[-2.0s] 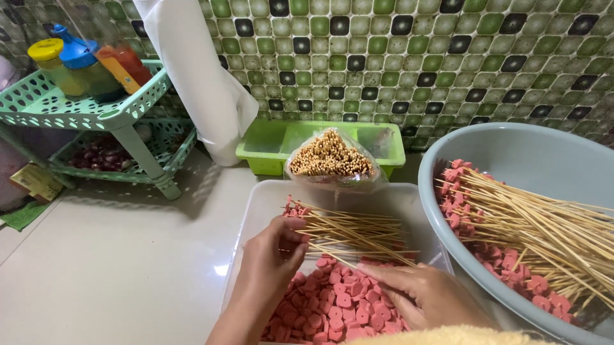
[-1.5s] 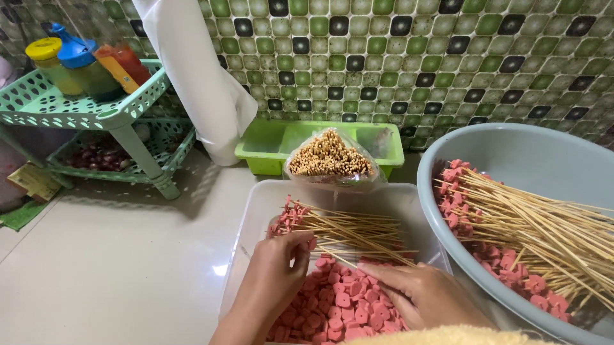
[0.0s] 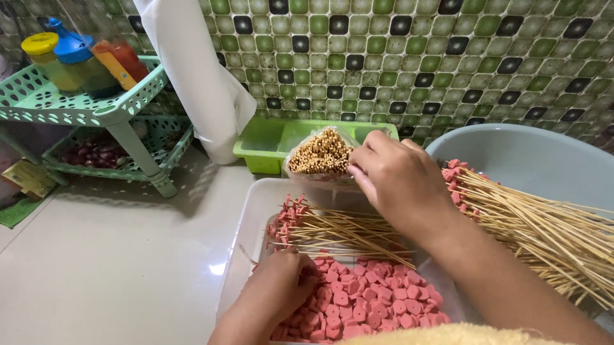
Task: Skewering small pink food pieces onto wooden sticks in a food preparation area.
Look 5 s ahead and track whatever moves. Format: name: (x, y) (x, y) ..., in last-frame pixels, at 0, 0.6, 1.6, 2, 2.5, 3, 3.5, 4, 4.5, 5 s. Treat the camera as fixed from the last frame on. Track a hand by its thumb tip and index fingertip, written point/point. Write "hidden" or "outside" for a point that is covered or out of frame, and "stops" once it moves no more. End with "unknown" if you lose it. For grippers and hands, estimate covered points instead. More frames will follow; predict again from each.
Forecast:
wooden skewer: hidden hidden hidden hidden hidden (417, 193) (353, 226) (375, 228) (355, 230) (357, 230)
left hand: (308, 279)/(307, 283) (312, 284)/(314, 284) (308, 275)/(322, 278) (306, 275)/(320, 277) (306, 275)/(319, 276) (314, 274)/(318, 280) (319, 271)/(319, 266) (341, 295)/(338, 287) (336, 290)/(324, 291) (333, 295)/(333, 297)
right hand: (356, 169)/(356, 161) (374, 157)/(369, 174) (351, 173)/(351, 159) (363, 168)/(361, 171) (363, 162)/(357, 166) (456, 78)/(478, 85) (359, 250)/(352, 253) (371, 233)/(364, 243) (364, 250)/(352, 239) (366, 251)/(354, 239)

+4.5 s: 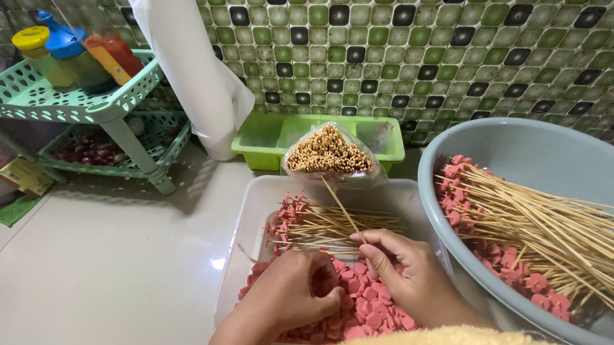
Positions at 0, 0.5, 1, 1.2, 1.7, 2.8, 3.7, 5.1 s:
wooden skewer: (357, 230) (359, 230) (346, 244) (344, 246) (342, 249) (342, 253) hidden hidden
left hand: (337, 292)/(324, 293) (333, 298)/(333, 300) (307, 229)/(310, 233) (302, 220)/(307, 230) (296, 220)/(303, 224) (302, 234)/(302, 218) (319, 272)/(325, 273) (302, 269)/(320, 246)
right hand: (366, 251)/(353, 239) (368, 253)/(356, 239) (360, 266)/(344, 234) (361, 271)/(341, 239) (357, 273)/(339, 241) (356, 275)/(339, 247) (378, 229)/(340, 208) (364, 158)/(366, 158)

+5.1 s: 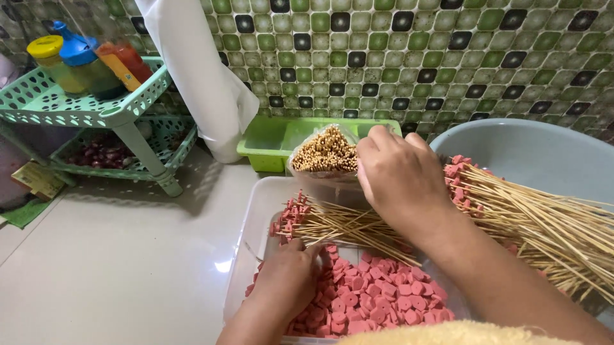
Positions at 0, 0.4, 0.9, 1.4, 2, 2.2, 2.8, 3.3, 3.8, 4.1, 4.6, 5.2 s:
wooden skewer: hidden (369, 150) (372, 147) (481, 125) (409, 305) (394, 311) (358, 238) (353, 244) (354, 245) (354, 245) (358, 245) (350, 205)
pink food slice: hidden hidden hidden hidden hidden hidden hidden (303, 230) (303, 230) (304, 230) (310, 230) (301, 186)
left hand: (307, 266)/(323, 244) (306, 269)/(329, 246) (308, 273)/(330, 255) (296, 273)/(326, 254) (295, 267)/(328, 258) (306, 272)/(328, 259) (302, 254)/(314, 232) (299, 232)/(299, 213) (300, 232)/(298, 216) (303, 233)/(299, 216) (306, 244)/(315, 237) (319, 245)/(313, 259)
right hand: (365, 157)/(366, 158) (373, 139)/(376, 136) (380, 123)/(376, 117) outside/(581, 65) (460, 288)/(454, 284) (419, 309)/(405, 314) (389, 260)/(364, 236) (396, 272)/(354, 237) (393, 269)/(357, 237) (396, 270)/(358, 240) (393, 268)/(361, 238) (390, 230)/(363, 218)

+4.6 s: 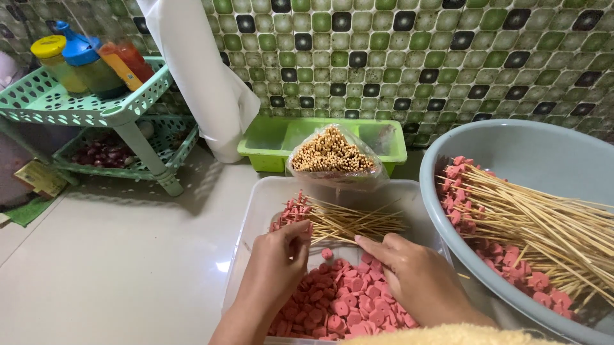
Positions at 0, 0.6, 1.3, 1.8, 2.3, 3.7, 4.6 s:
wooden skewer: (356, 244) (348, 205) hidden hidden hidden hidden hidden
pink food slice: (308, 229) (300, 185) hidden hidden hidden hidden hidden
left hand: (304, 243)/(313, 236) (317, 245)/(312, 258) (313, 272)/(325, 280) (316, 276)/(324, 279) (320, 278)/(326, 278) (322, 264)/(329, 271) (318, 262)/(327, 266)
right hand: (391, 268)/(360, 237) (389, 230)/(362, 217) (367, 229)/(356, 231) (345, 170)/(334, 150) (362, 157)/(356, 167) (369, 154)/(361, 164) (377, 163)/(376, 164)

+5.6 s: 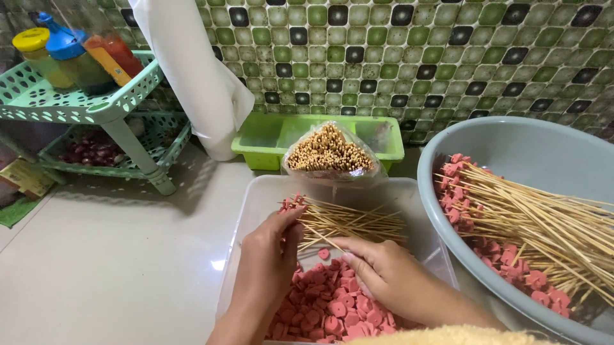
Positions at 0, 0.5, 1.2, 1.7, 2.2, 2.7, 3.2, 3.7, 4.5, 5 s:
wooden skewer: hidden hidden hidden hidden hidden hidden hidden hidden (382, 139) (392, 239)
left hand: (298, 229)/(304, 209) (299, 230)/(300, 213) (306, 244)/(308, 222) (326, 258)/(330, 246) (327, 278)/(336, 276) (313, 274)/(334, 273) (319, 275)/(338, 270) (314, 279)/(338, 273) (318, 276)/(339, 270) (319, 260)/(330, 253)
right hand: (345, 259)/(326, 242) (344, 263)/(325, 245) (347, 260)/(326, 242) (339, 210)/(326, 200) (348, 197)/(351, 209) (368, 221)/(360, 225) (349, 190)/(336, 170) (356, 164)/(359, 166) (426, 92)/(427, 93) (402, 160)/(398, 167)

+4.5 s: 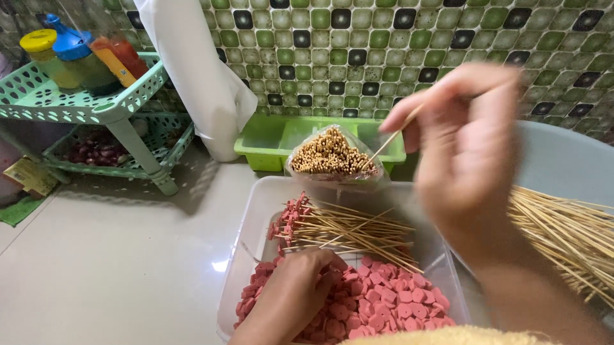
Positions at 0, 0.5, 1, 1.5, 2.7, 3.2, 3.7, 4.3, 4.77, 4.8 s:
wooden skewer: (389, 142) (398, 241) (341, 246) (337, 248) (333, 252) (337, 251) stops
pink food slice: hidden hidden (293, 217) (286, 221) (278, 221) (283, 219) (287, 222) stops
left hand: (321, 278)/(342, 272) (322, 262)/(333, 255) (294, 231)/(297, 216) (281, 221)/(272, 209) (278, 226)/(268, 211) (286, 235)/(278, 208) (285, 235)/(282, 211) (290, 232)/(287, 209) stops
right hand: (433, 97)/(434, 98) (408, 164)/(403, 170) (351, 259)/(338, 248) (350, 263)/(338, 250) (352, 268)/(338, 255) (352, 266)/(340, 251) stops

